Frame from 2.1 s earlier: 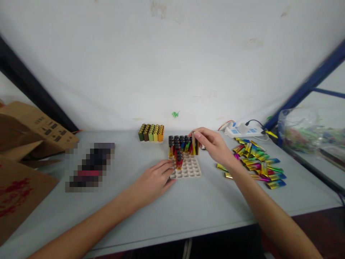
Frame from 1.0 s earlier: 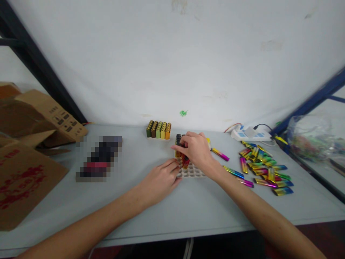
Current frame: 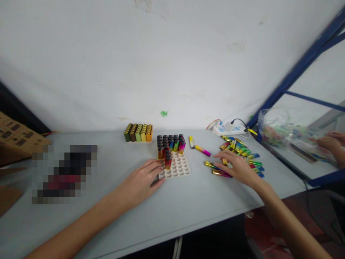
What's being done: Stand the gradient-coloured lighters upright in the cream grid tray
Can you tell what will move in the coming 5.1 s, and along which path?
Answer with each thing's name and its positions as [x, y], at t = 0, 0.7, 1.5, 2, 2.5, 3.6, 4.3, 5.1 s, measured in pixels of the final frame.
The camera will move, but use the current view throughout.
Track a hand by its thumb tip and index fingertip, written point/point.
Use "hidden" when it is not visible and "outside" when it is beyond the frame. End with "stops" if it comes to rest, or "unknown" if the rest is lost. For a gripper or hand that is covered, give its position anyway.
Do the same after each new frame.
blue-gold gradient lighter: [212, 165] [207, 147] [192, 151] [197, 148] [196, 143] [174, 147] stops
magenta-gold gradient lighter: [222, 173] [222, 173] [222, 173] [222, 173] [222, 173] [222, 173] [222, 173] [211, 161]
right hand: [216, 163]/[213, 159] [201, 144]/[202, 144] [182, 148]/[191, 158] [187, 146]/[193, 156] [190, 143]/[188, 145] [173, 148]/[172, 147] [220, 163]/[217, 160] [207, 163]/[205, 159]

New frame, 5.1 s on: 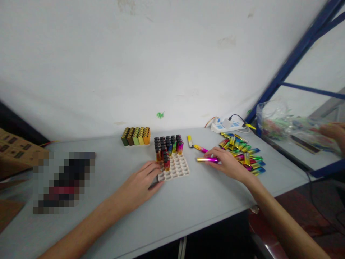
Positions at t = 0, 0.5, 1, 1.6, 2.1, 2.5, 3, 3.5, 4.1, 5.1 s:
magenta-gold gradient lighter: [208, 160] [196, 145] [195, 150] [196, 147] [183, 150] [181, 149] stops
magenta-gold gradient lighter: [201, 149] [201, 149] [201, 149] [201, 149] [201, 149] [201, 149] [201, 149] [201, 149] [201, 150] [187, 150]
magenta-gold gradient lighter: [223, 155] [223, 155] [223, 155] [223, 155] [223, 155] [223, 155] [223, 155] [223, 155] [208, 160] [197, 163]
blue-gold gradient lighter: hidden hidden hidden hidden hidden hidden hidden [226, 135] [209, 133] [201, 132]
pile of gradient lighters: [243, 152] [243, 152] [243, 152] [243, 152] [243, 152] [243, 152] [243, 152] [240, 153] [228, 158] [221, 157]
right hand: [206, 162]/[205, 158] [194, 142]/[191, 143] [193, 141]/[196, 155] [196, 139]/[189, 146] [184, 146]/[184, 146] [181, 149]/[182, 151] [202, 145]/[202, 148] [234, 140]/[233, 134] [213, 144]/[213, 139] [204, 134]/[198, 132]

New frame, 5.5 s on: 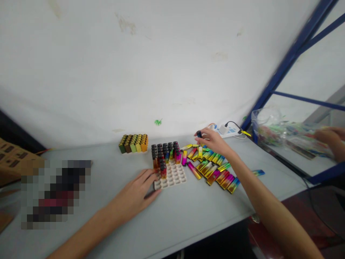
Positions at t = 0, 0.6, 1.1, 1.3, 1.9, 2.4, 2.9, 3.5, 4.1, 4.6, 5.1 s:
magenta-gold gradient lighter: [184, 158] [184, 158] [184, 158] [184, 158] [184, 158] [184, 158] [184, 158] [184, 158] [185, 159] [192, 145] [192, 151]
blue-gold gradient lighter: [199, 135] [192, 150] [193, 150] [190, 146] [171, 159] [170, 158] stops
right hand: [195, 138]/[194, 135] [183, 148]/[190, 159] [186, 148]/[188, 155] [187, 147]/[186, 148] [169, 162]/[168, 159] [169, 161]/[170, 162] [170, 160]/[174, 164] [188, 138]/[188, 143] [185, 159]/[184, 160] [193, 147]/[190, 141] unknown

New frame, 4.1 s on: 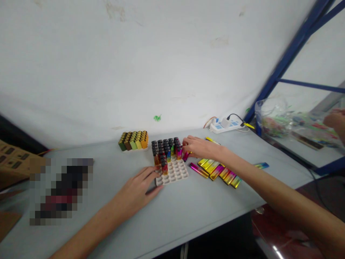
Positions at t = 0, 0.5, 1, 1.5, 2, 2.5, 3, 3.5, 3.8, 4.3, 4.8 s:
magenta-gold gradient lighter: [187, 155] [194, 140] [193, 146] [192, 153] [184, 154] [179, 156] stops
magenta-gold gradient lighter: [198, 170] [198, 170] [198, 170] [198, 170] [198, 170] [198, 170] [198, 170] [191, 156] [193, 146] [199, 150] [195, 146]
right hand: [187, 154]/[186, 155] [195, 142]/[191, 136] unknown

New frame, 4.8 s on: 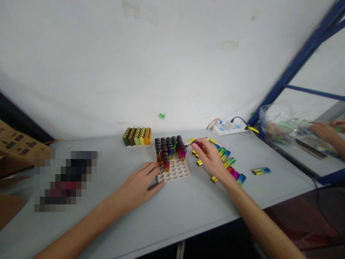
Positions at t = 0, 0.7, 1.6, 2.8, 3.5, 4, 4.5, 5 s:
magenta-gold gradient lighter: [199, 145] [188, 154] [184, 157] stops
green-gold gradient lighter: hidden hidden hidden [201, 170] [198, 149] [197, 147] [200, 146] [210, 138]
right hand: [194, 145]/[192, 147] [189, 155]/[188, 154] [184, 159]/[187, 158] [199, 162]/[199, 160] [198, 154]/[196, 150] [198, 154]/[195, 147] [199, 149]/[197, 145] [204, 139]/[202, 143]

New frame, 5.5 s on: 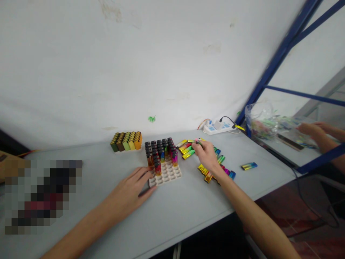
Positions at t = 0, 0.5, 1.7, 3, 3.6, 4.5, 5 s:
green-gold gradient lighter: [199, 143] [194, 139] [168, 149] [167, 152] stops
green-gold gradient lighter: [189, 154] [189, 154] [189, 154] [189, 154] [189, 146] [179, 152] [175, 148]
right hand: [192, 143]/[198, 153] [189, 140]/[188, 143] [168, 149]/[166, 148] [188, 143]/[186, 143] [191, 150]/[190, 147] [180, 141]/[176, 156] [175, 149]/[172, 149]

